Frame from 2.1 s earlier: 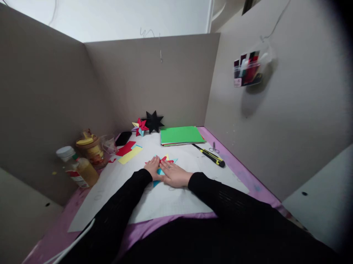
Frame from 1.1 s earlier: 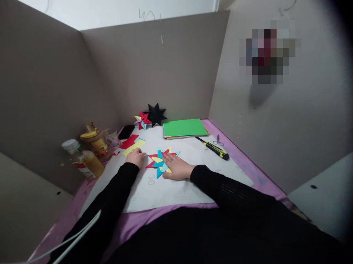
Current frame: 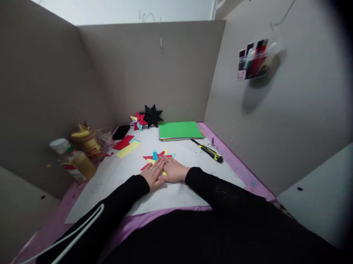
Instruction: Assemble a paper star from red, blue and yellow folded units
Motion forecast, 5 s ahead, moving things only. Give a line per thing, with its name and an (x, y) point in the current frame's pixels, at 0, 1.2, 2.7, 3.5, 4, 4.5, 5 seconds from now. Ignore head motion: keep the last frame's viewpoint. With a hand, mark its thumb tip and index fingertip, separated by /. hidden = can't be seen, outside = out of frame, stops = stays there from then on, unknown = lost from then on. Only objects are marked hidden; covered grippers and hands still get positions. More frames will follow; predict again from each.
left hand: (163, 178)/(164, 160) (167, 164)/(164, 152) unknown
right hand: (158, 178)/(158, 160) (167, 155)/(162, 152) (174, 173)/(170, 165) (164, 151)/(163, 147) (162, 171)/(159, 160) (162, 175)/(159, 161) (162, 177)/(159, 160)

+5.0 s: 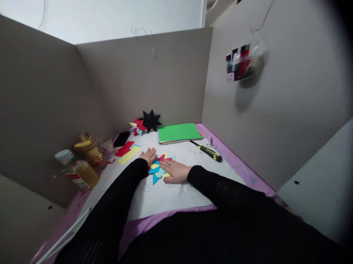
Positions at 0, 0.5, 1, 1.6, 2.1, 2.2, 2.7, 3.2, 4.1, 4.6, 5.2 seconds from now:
large red, blue and yellow paper star: (160, 168) (160, 168) (160, 168) (160, 168) (160, 168) (160, 168) (160, 168) (160, 168) (159, 165) (156, 164) (156, 156)
left hand: (156, 155)/(156, 150) (166, 172)/(161, 158) (156, 184)/(154, 167) (168, 171)/(162, 157) (168, 173)/(163, 158) (169, 173)/(163, 157) (169, 174)/(161, 156) (155, 169)/(159, 167) (159, 170)/(157, 165) (154, 163)/(139, 153) (148, 161)/(150, 153)

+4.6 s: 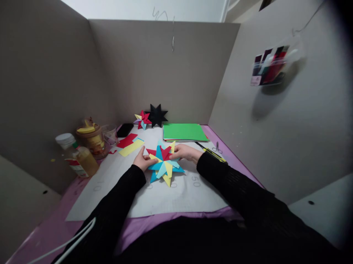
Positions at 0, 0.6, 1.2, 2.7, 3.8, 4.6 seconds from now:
large red, blue and yellow paper star: (164, 161) (166, 153) (163, 155) (167, 153) (166, 156) (167, 157)
left hand: (158, 159)/(143, 147) (154, 156)/(155, 148) (162, 162)/(161, 154) (163, 161)/(164, 156) (162, 162)/(163, 158) (163, 163)/(166, 159)
right hand: (170, 159)/(168, 157) (172, 152)/(170, 150) (170, 155)/(166, 151) (170, 157)/(168, 155) (170, 159)/(172, 151) (170, 161)/(169, 158)

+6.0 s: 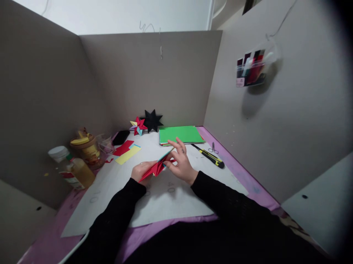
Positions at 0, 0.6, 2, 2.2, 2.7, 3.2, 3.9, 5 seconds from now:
large red, blue and yellow paper star: (159, 164) (158, 162) (159, 164) (159, 163) (155, 156) (157, 159) (162, 165) (158, 162)
left hand: (155, 169)/(159, 162) (156, 169)/(159, 163) (159, 171)/(162, 165) (158, 171)/(162, 165) (154, 163)/(152, 157) (157, 165)/(156, 159) (157, 172)/(160, 166) (159, 169)/(159, 163)
right hand: (165, 161)/(167, 162) (164, 166)/(163, 167) (164, 163)/(164, 164) (165, 162)/(163, 164) (168, 154)/(171, 142) (164, 162)/(161, 157) (169, 166)/(165, 160) (167, 164)/(164, 161)

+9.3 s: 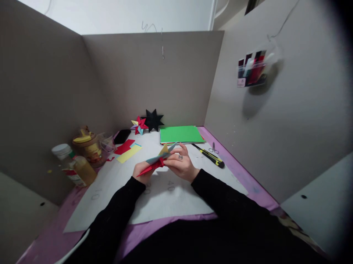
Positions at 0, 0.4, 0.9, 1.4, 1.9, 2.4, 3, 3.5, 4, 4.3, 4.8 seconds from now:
large red, blue and yellow paper star: (159, 160) (159, 160) (160, 161) (160, 160) (158, 156) (157, 156) (163, 163) (165, 168) (159, 159) stops
left hand: (157, 166)/(160, 159) (158, 167)/(161, 162) (160, 168)/(160, 170) (161, 167)/(158, 172) (159, 165)/(159, 162) (155, 161)/(155, 158) (149, 161)/(155, 157) (160, 170)/(162, 165) (157, 163)/(156, 160) (160, 166)/(161, 159) (159, 167)/(161, 162)
right hand: (167, 164)/(163, 165) (166, 165)/(163, 165) (164, 161)/(163, 161) (164, 157)/(164, 159) (165, 154)/(170, 142) (169, 155)/(167, 154) (169, 162)/(169, 161) (171, 166)/(167, 161) (175, 147)/(175, 139) (167, 159)/(166, 151) (167, 162)/(167, 161)

